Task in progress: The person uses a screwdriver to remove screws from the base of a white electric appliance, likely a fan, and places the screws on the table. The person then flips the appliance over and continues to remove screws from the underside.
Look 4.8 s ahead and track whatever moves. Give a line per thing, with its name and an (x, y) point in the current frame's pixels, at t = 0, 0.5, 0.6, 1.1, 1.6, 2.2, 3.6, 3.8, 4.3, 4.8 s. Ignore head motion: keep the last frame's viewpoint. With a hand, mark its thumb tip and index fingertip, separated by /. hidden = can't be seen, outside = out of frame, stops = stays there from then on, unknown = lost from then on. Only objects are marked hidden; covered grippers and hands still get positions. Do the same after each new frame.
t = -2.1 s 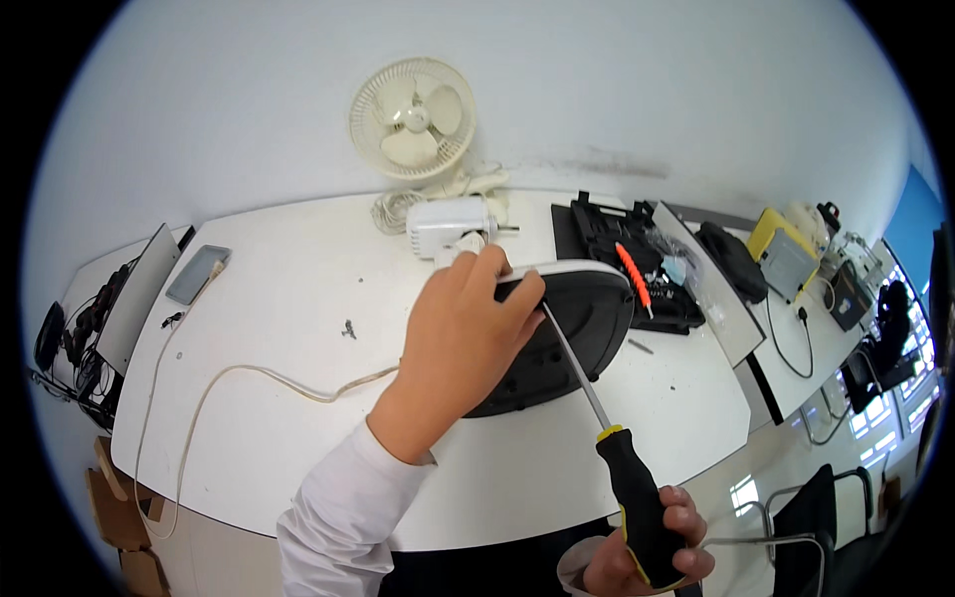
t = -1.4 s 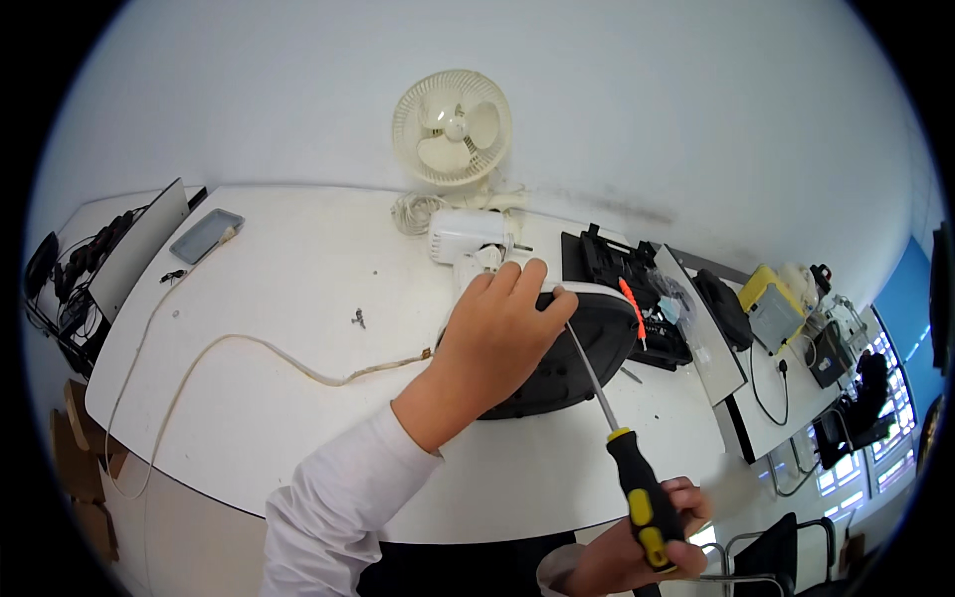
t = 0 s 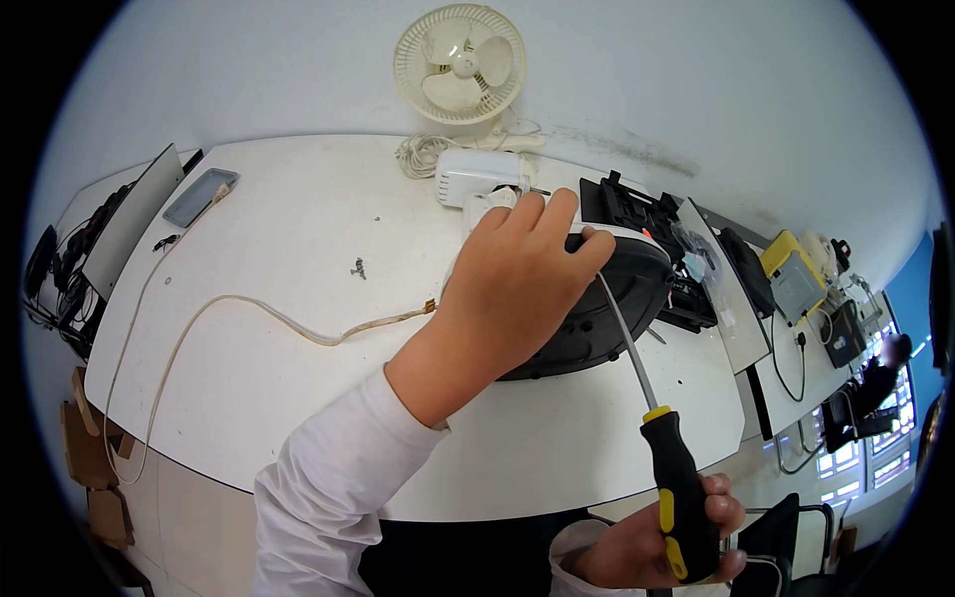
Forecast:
right hand: (654, 565)/(710, 537) (652, 530)/(719, 528) (663, 529)/(720, 522) (630, 537)/(703, 535) (633, 528)/(689, 539) (639, 528)/(720, 520) (636, 539)/(704, 547) (629, 531)/(697, 542) (611, 514)/(687, 543) (605, 519)/(683, 546)

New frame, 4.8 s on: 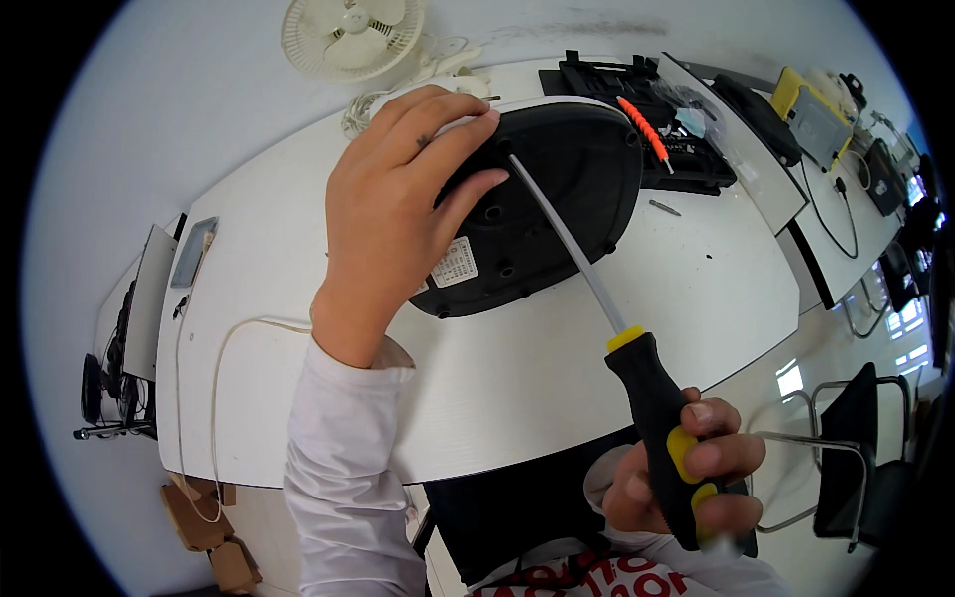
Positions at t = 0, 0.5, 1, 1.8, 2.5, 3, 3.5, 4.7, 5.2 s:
black and yellow screwdriver: (627, 339) (638, 358) (701, 385) (682, 288) (717, 285) (742, 282) (724, 284) (733, 279) (739, 277)
small metal screw: (507, 152) (507, 147) (394, 205) (340, 239) (335, 260) hidden hidden hidden hidden
left hand: (482, 174)/(493, 119) (486, 171)/(492, 123) (519, 177)/(525, 153) (312, 251)/(312, 247) (324, 261)/(322, 258) (308, 219)/(303, 220) (428, 139)/(449, 97) (479, 190)/(505, 126) (474, 197)/(501, 130)
right hand: (599, 466)/(690, 511) (624, 495)/(701, 528) (698, 522)/(769, 545) (729, 325)/(725, 300) (745, 329)/(749, 297) (768, 342)/(778, 325) (742, 378)/(789, 388) (728, 402)/(808, 408) (767, 387)/(818, 379)

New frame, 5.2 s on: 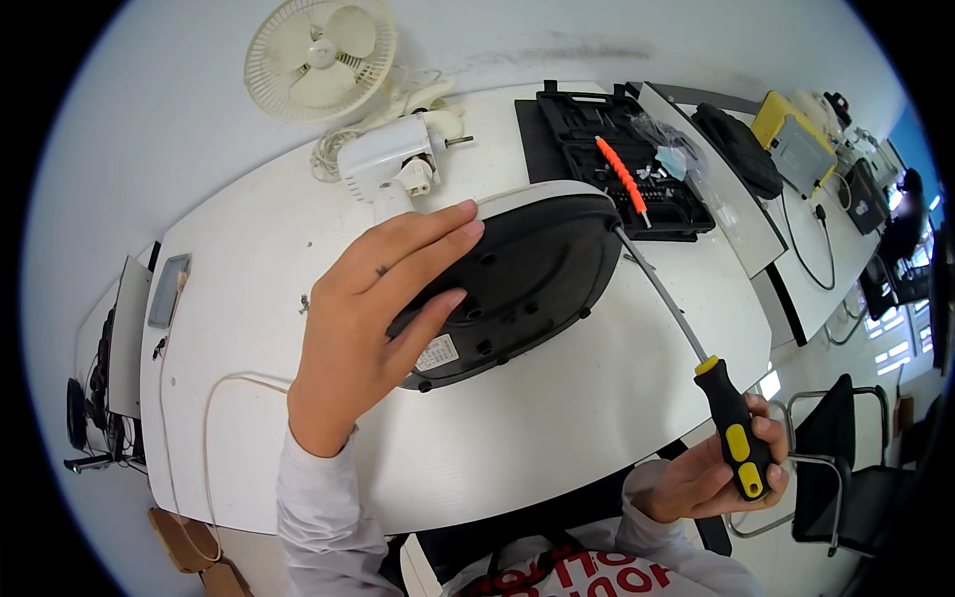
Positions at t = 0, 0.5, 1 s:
right hand: (721, 471)/(771, 464) (688, 477)/(744, 493) (695, 475)/(771, 471)

